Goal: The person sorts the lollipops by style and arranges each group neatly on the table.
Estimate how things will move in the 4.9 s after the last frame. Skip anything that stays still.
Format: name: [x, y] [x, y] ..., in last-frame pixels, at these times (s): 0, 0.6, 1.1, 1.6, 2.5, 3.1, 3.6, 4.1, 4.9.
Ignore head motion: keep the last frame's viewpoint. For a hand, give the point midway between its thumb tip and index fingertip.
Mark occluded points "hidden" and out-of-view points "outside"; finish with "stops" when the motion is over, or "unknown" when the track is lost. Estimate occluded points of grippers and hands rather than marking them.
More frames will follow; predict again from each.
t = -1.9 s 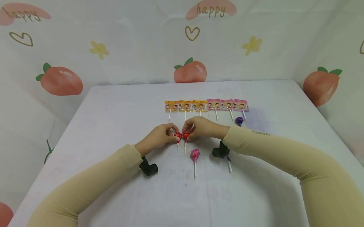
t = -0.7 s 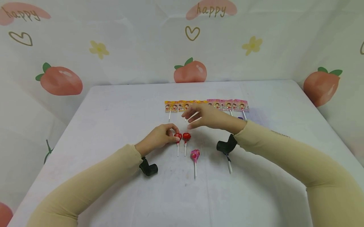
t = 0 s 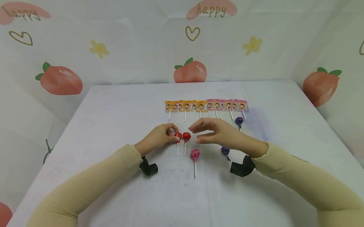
pink round lollipop: [195, 158] [197, 156] [200, 156] [201, 157] [198, 131] [196, 134] [195, 137] stops
right hand: [191, 137] [191, 152] [193, 154] [194, 156] [194, 128] [193, 132] [192, 135] stops

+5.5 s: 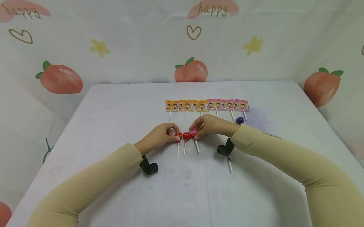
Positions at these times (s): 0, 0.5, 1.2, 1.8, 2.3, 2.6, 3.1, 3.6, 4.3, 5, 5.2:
purple round lollipop: [229, 158] [229, 158] [229, 158] [229, 158] [229, 158] [229, 158] [227, 155] [222, 149] [210, 126] [203, 135] [203, 136]
right hand: [191, 135] [192, 130] [214, 114] [225, 135] [225, 147] [224, 149] [223, 152] [219, 147] [208, 123] [200, 133] [200, 133]

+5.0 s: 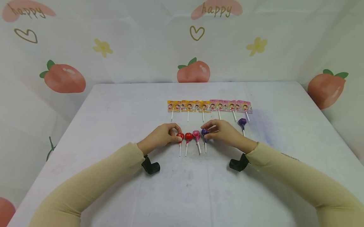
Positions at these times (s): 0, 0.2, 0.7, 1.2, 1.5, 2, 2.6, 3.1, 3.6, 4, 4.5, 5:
right hand: [202, 133] [202, 134] [201, 135] [201, 134] [201, 134] [201, 134] [215, 116] [247, 97] [244, 115] [242, 119] [241, 122] [242, 123]

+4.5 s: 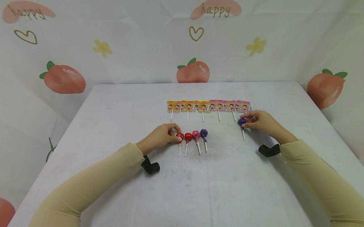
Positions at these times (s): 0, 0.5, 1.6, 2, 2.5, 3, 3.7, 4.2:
purple round lollipop: [242, 125] [242, 126] [238, 116] [224, 121] [215, 133] [212, 136] stops
right hand: [241, 122] [241, 123] [236, 112] [221, 117] [212, 129] [209, 132] stops

